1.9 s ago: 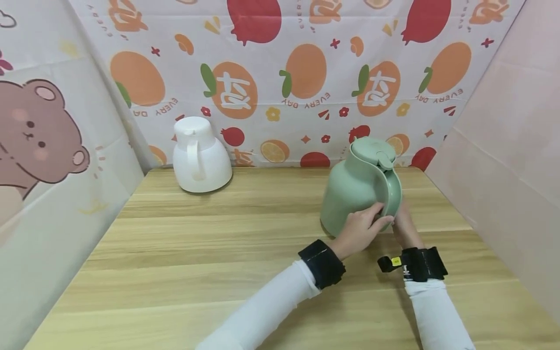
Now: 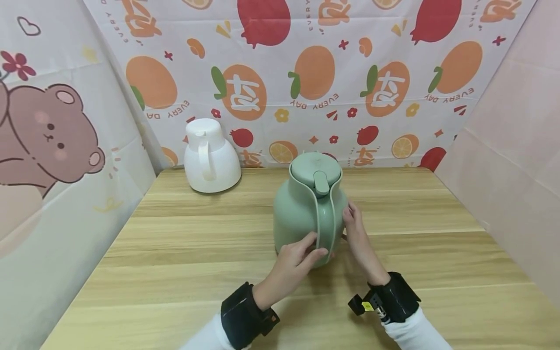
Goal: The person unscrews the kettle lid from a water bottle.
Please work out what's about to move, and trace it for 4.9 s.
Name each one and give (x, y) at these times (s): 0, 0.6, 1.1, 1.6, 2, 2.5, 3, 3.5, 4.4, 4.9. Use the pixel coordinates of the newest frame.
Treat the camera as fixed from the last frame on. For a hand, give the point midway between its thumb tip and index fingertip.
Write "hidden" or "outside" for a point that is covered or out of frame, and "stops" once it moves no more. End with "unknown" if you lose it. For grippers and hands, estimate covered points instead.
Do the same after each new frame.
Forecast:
left hand: (313, 247) (301, 242) (306, 182) (317, 181) (316, 183) (321, 181) (327, 176) (308, 176) (316, 177) (306, 171)
right hand: (332, 204) (331, 206) (294, 228) (296, 238) (297, 238) (291, 239) stops

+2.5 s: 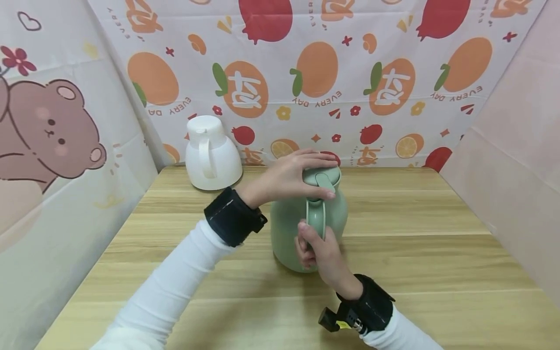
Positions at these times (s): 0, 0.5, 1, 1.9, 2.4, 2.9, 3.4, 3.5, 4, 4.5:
left hand: (321, 180) (327, 175) (307, 175) (315, 176) (305, 170) (302, 176) (306, 177) (308, 177) (313, 176) (317, 174)

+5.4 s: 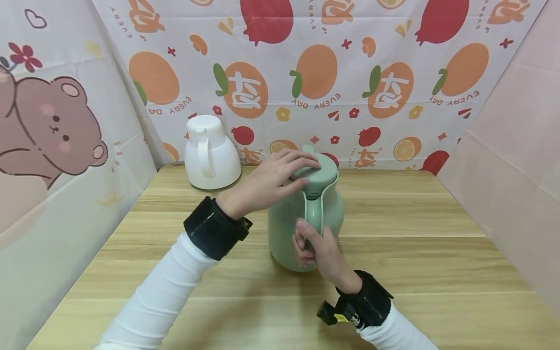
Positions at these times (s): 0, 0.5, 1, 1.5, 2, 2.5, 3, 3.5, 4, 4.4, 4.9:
left hand: (299, 176) (306, 177) (312, 175) (303, 173) (298, 175) (304, 177) (312, 176) (314, 176) (299, 176) (304, 176) (308, 176)

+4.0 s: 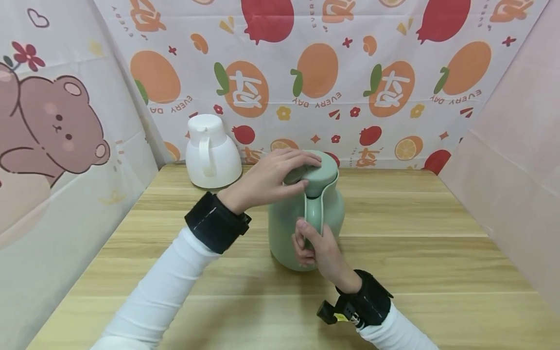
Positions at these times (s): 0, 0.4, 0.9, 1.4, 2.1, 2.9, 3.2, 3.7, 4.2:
green kettle lid with grey underside: (313, 168) (314, 168) (315, 168) (313, 168) (314, 168) (316, 170) (318, 168) (318, 162) (294, 146)
left hand: (299, 174) (305, 175) (308, 174) (288, 166) (299, 174) (325, 172) (325, 176) (325, 165) (284, 124)

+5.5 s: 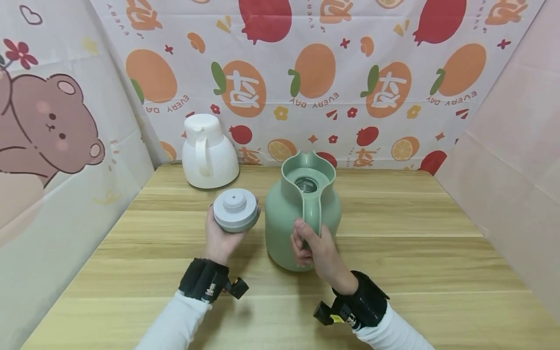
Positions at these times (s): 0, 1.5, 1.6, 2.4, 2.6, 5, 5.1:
green kettle: (304, 215) (374, 184) (379, 182) stops
green kettle lid with grey underside: (235, 210) (319, 207) (321, 204) (329, 196) stops
left hand: (210, 196) (290, 204) (291, 203) (297, 192) (296, 196) unknown
right hand: (284, 237) (361, 178) (365, 176) (366, 175) (367, 175) (382, 174) (363, 176)

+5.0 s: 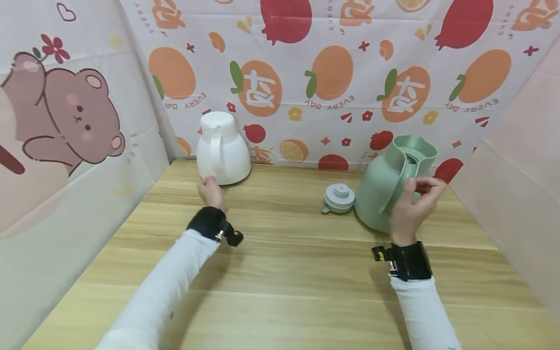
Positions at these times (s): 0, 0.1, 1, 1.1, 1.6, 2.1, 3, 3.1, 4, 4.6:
white kettle: (223, 150) (223, 150) (221, 157) (221, 157) (222, 157) (223, 158) (245, 172) (249, 173) (269, 189) (280, 199)
right hand: (398, 179) (379, 180) (223, 161) (220, 158) (219, 163) (220, 166) (236, 184) (239, 187) (259, 207) (267, 219)

